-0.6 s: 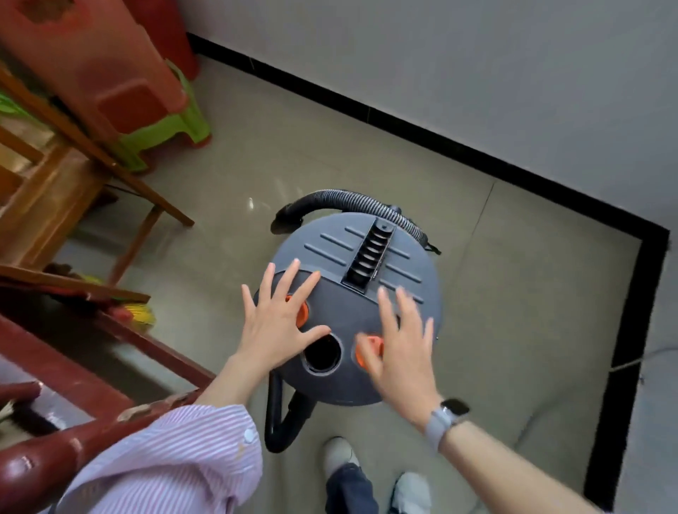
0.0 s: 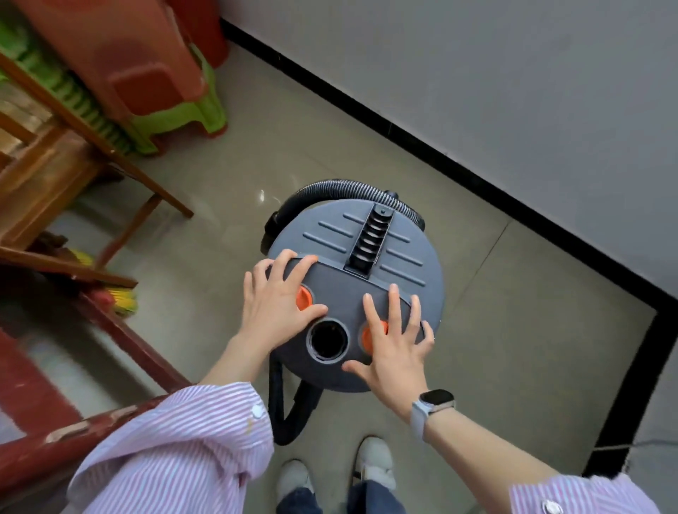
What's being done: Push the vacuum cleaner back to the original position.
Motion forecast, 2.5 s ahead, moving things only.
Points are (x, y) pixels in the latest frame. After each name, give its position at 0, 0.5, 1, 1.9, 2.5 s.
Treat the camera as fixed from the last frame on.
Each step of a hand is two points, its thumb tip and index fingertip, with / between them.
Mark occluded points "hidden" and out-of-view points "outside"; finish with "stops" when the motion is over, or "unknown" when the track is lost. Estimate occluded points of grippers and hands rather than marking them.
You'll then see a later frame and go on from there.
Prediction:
gray canister vacuum cleaner: (350, 291) (333, 188) (305, 84) (223, 34) (182, 18)
left hand: (325, 308)/(312, 258) (318, 207)/(289, 173) (296, 100)/(265, 74) (206, 49)/(176, 32) (173, 37)/(139, 26)
right hand: (337, 379)/(365, 305) (361, 241)/(348, 178) (341, 118)/(352, 62) (267, 50)/(242, 6) (229, 31)/outside

